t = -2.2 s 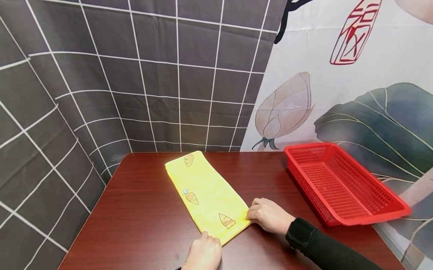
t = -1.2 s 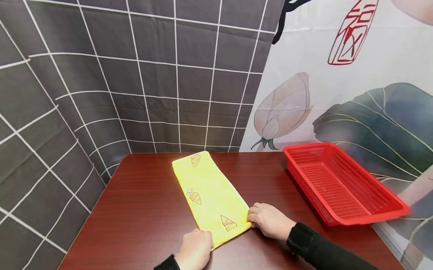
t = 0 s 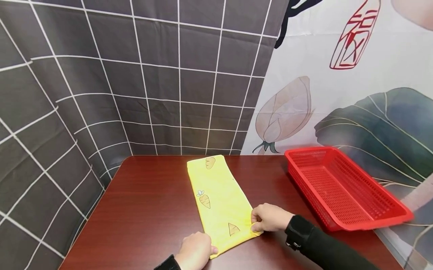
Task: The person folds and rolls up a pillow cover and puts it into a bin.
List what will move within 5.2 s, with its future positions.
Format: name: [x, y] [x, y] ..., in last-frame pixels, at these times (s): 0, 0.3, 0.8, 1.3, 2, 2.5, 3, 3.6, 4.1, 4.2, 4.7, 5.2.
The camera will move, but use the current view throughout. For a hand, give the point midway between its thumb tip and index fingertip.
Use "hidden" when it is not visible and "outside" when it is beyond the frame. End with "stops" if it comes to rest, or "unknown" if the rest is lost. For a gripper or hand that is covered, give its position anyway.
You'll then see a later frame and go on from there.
left hand: [215, 254] [216, 251] [220, 255] [212, 247] [196, 254] [196, 253] [198, 249] [198, 246] [199, 247] [197, 246] [199, 248] [200, 249]
right hand: [258, 230] [256, 228] [260, 235] [255, 239] [246, 250] [247, 253] [248, 252] [248, 241] [244, 238] [243, 238] [247, 251] [247, 246]

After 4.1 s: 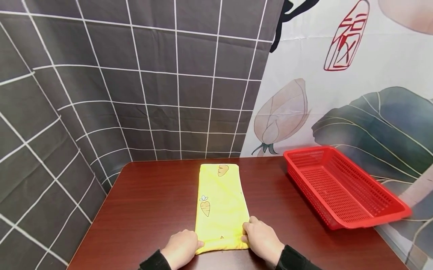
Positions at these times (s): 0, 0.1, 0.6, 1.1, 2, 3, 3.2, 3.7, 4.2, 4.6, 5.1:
left hand: [201, 250] [200, 250] [202, 252] [203, 252] [202, 242] [202, 236] [202, 235] [201, 236] [201, 235] [201, 229] [205, 248]
right hand: [246, 240] [245, 240] [249, 253] [249, 248] [249, 247] [249, 239] [250, 238] [250, 235] [252, 240] stops

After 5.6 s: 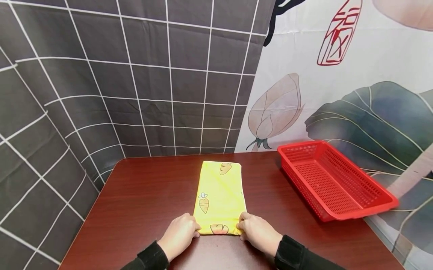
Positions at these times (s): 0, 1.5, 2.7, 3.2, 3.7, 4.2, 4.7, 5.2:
yellow carrot-print pillow cover: [220, 199] [219, 206] [219, 205] [219, 205] [218, 205] [214, 208] [211, 211] [211, 210]

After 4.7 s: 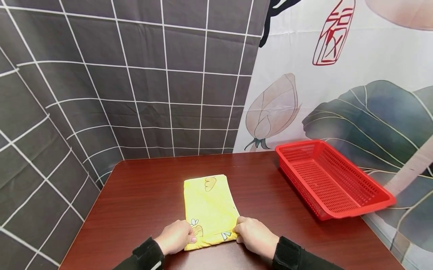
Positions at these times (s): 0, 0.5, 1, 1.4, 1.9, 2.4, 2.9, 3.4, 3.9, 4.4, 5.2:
left hand: [195, 244] [195, 239] [194, 237] [194, 237] [193, 237] [200, 234] [201, 247] [198, 247] [198, 245] [197, 244] [196, 241]

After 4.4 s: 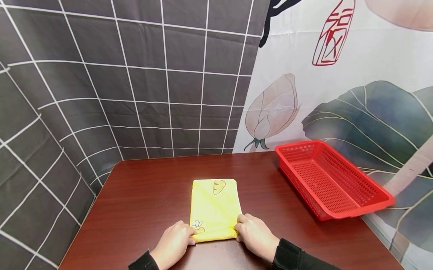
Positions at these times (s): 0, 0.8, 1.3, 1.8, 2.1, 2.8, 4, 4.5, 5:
yellow carrot-print pillow cover: [215, 210] [214, 211] [214, 211] [214, 210] [216, 210] [216, 209] [221, 206] stops
left hand: [196, 245] [196, 242] [197, 242] [200, 243] [200, 237] [196, 232] [204, 231] [203, 228] [202, 228]
right hand: [241, 237] [241, 237] [240, 235] [241, 235] [240, 232] [241, 228] [245, 228] [244, 227] [243, 234]

